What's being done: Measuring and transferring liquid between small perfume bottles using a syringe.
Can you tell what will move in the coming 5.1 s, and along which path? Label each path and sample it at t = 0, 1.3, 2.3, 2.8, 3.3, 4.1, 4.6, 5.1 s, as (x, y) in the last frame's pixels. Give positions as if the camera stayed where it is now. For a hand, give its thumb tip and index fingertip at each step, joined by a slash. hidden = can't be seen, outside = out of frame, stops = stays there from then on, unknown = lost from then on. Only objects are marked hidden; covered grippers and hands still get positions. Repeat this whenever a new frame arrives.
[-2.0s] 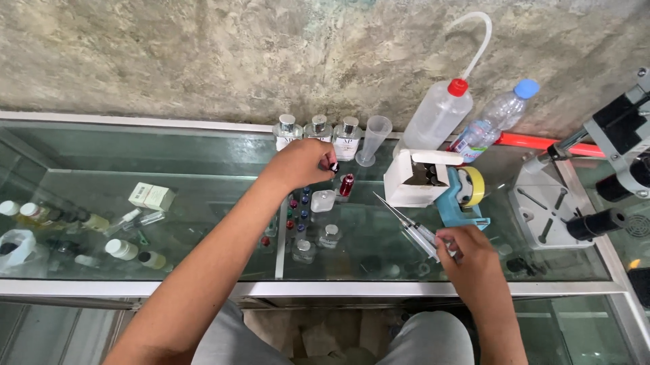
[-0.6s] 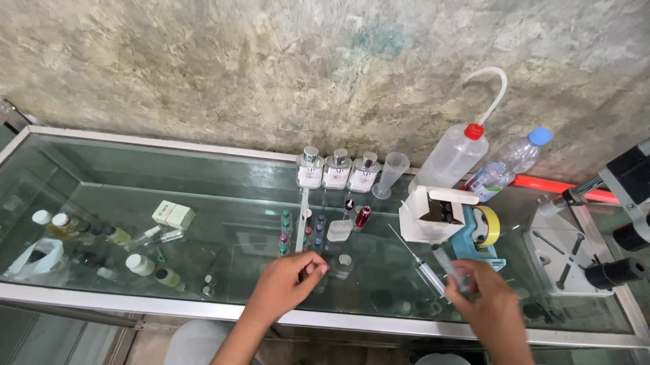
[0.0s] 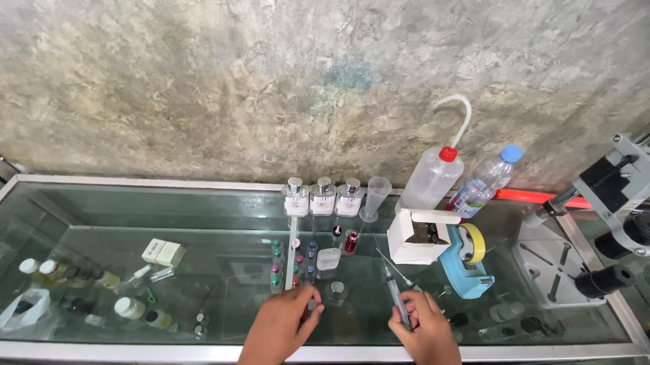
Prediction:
clear syringe with long needle: (397, 297) (396, 295) (396, 292) (398, 298) (403, 296) (449, 272) (455, 226) (419, 188)
left hand: (319, 308)/(316, 307) (318, 308)/(315, 305) (316, 306)/(313, 308) (314, 310)/(312, 311) (316, 309)/(314, 309) (316, 306)/(314, 306) (310, 292)/(309, 299) (347, 238)/(347, 226)
right hand: (393, 318)/(401, 301) (392, 313)/(400, 298) (394, 310)/(401, 296) (395, 310)/(404, 300) (402, 309)/(409, 300) (478, 269)/(455, 270) (484, 210)/(466, 217) (439, 180)/(423, 183)

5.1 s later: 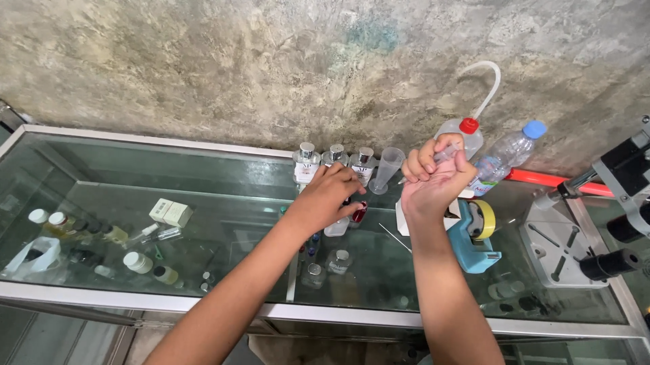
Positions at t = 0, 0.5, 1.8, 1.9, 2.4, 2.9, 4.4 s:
clear syringe with long needle: (439, 157) (423, 156) (400, 159) (395, 161) (391, 168) (424, 167) (417, 173)
small vial of red liquid: (359, 213) (361, 210) (323, 197) (323, 197) (322, 200) (326, 203) (332, 201)
left hand: (359, 206)/(358, 194) (361, 214)/(359, 201) (328, 199)/(327, 186) (328, 198)/(326, 185) (330, 201)/(331, 187) (332, 205)/(335, 194) (337, 205)/(338, 194)
right hand: (461, 150)/(443, 152) (441, 147)/(427, 151) (426, 147)/(400, 145) (418, 150)/(395, 148) (408, 157)/(390, 159) (450, 160)/(436, 158) (446, 162)/(417, 168)

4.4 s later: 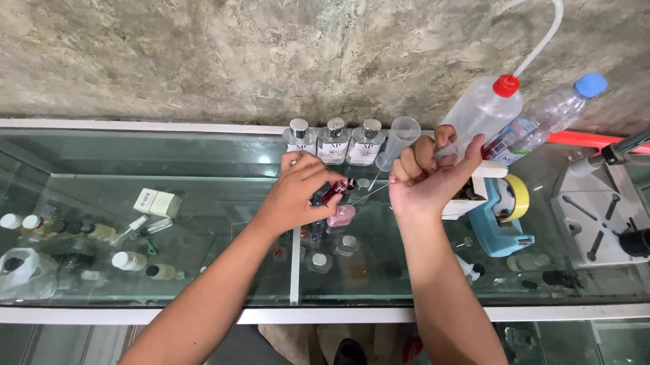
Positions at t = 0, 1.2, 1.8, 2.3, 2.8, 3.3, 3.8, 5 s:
clear syringe with long needle: (443, 154) (445, 162) (438, 160) (433, 164) (426, 166) (418, 170) (427, 166) (426, 247)
left hand: (342, 196)/(343, 183) (342, 197)/(342, 185) (349, 200)/(350, 189) (348, 201)/(351, 190) (342, 192)/(344, 181) (341, 190)/(342, 178) (338, 186)/(339, 173) (340, 184)/(338, 171)
right hand: (482, 139)/(442, 148) (486, 157)/(452, 158) (476, 155)/(453, 159) (475, 157)/(445, 163) (486, 160)/(438, 165) (468, 153)/(429, 165) (470, 164)/(440, 164) (441, 273)/(430, 264)

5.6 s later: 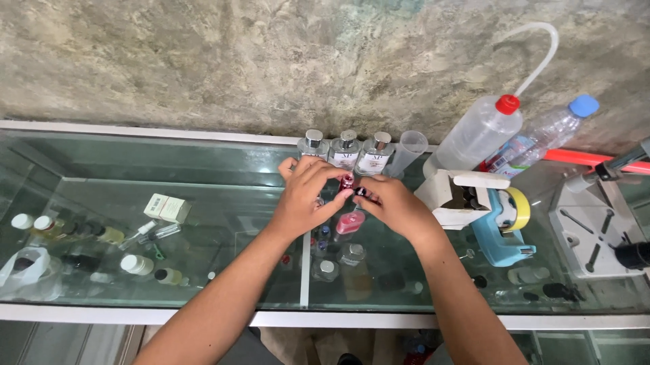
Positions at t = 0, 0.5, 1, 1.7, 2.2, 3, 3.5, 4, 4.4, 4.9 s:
small vial of red liquid: (345, 184) (349, 186) (351, 188) (348, 188) (350, 187) (354, 186) (390, 171) (395, 176) (409, 176) (403, 191)
small black spray cap: (361, 192) (377, 152) (357, 174) (355, 177) (366, 178) (375, 177) (409, 161) (398, 171) (412, 170) (409, 176)
left hand: (351, 191)/(349, 175) (353, 192)/(352, 174) (354, 195)/(351, 180) (356, 193)/(349, 176) (355, 194)/(352, 178) (357, 193)/(360, 176) (338, 174)/(334, 159) (281, 150)/(296, 156) (300, 149)/(293, 147) (291, 144)/(288, 139)
right hand: (359, 201)/(358, 194) (384, 161)/(382, 141) (358, 182)/(365, 170) (358, 183)/(366, 179) (353, 185)/(370, 180) (363, 180)/(391, 188) (397, 161)/(425, 166) (391, 173)/(394, 166) (404, 174)/(404, 169) (402, 182)/(406, 174)

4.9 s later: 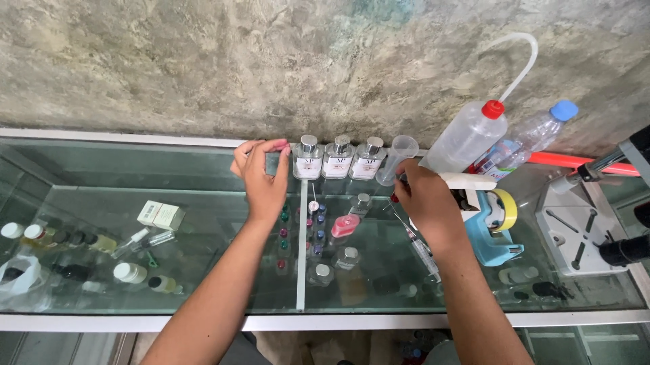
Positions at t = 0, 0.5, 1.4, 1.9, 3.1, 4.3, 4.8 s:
left hand: (287, 148)/(285, 143) (288, 148)/(285, 143) (281, 164)/(284, 171) (281, 167)/(285, 172) (284, 167)/(284, 171) stops
right hand: (396, 184)/(399, 177) (416, 190)/(418, 180) (379, 251)/(366, 237) (382, 251)/(363, 229) (384, 248)/(371, 236) (383, 246)/(372, 232) (379, 250)/(369, 237)

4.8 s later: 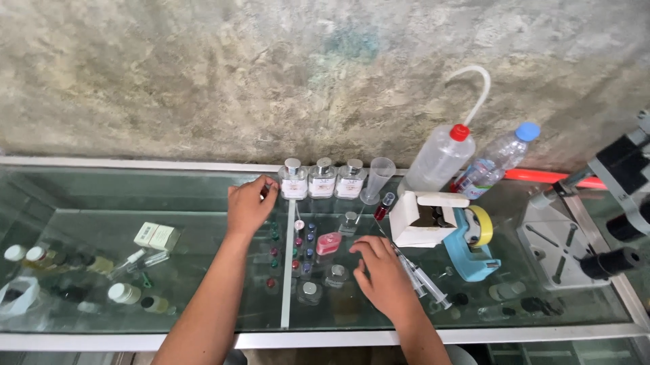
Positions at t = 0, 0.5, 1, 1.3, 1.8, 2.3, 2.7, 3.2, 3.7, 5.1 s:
clear syringe with long needle: (410, 273) (410, 273) (410, 273) (410, 273) (410, 273) (410, 273) (410, 273) (412, 273) (406, 268) (397, 273)
left hand: (274, 187)/(275, 191) (274, 188)/(276, 192) (273, 188)/(276, 192) (273, 188)/(275, 191) (274, 187)/(276, 192) (269, 185)/(273, 189) (266, 178)/(267, 196) (265, 178)/(266, 199) (238, 174)/(250, 190) (390, 248)/(405, 259)
right hand: (361, 265)/(352, 253) (360, 267)/(352, 256) (361, 267)/(352, 257) (360, 268)/(351, 258) (362, 266)/(353, 256) (359, 265)/(351, 256) (422, 261)/(414, 253) (415, 280)/(420, 278) (411, 281)/(412, 274) (401, 304)/(407, 291)

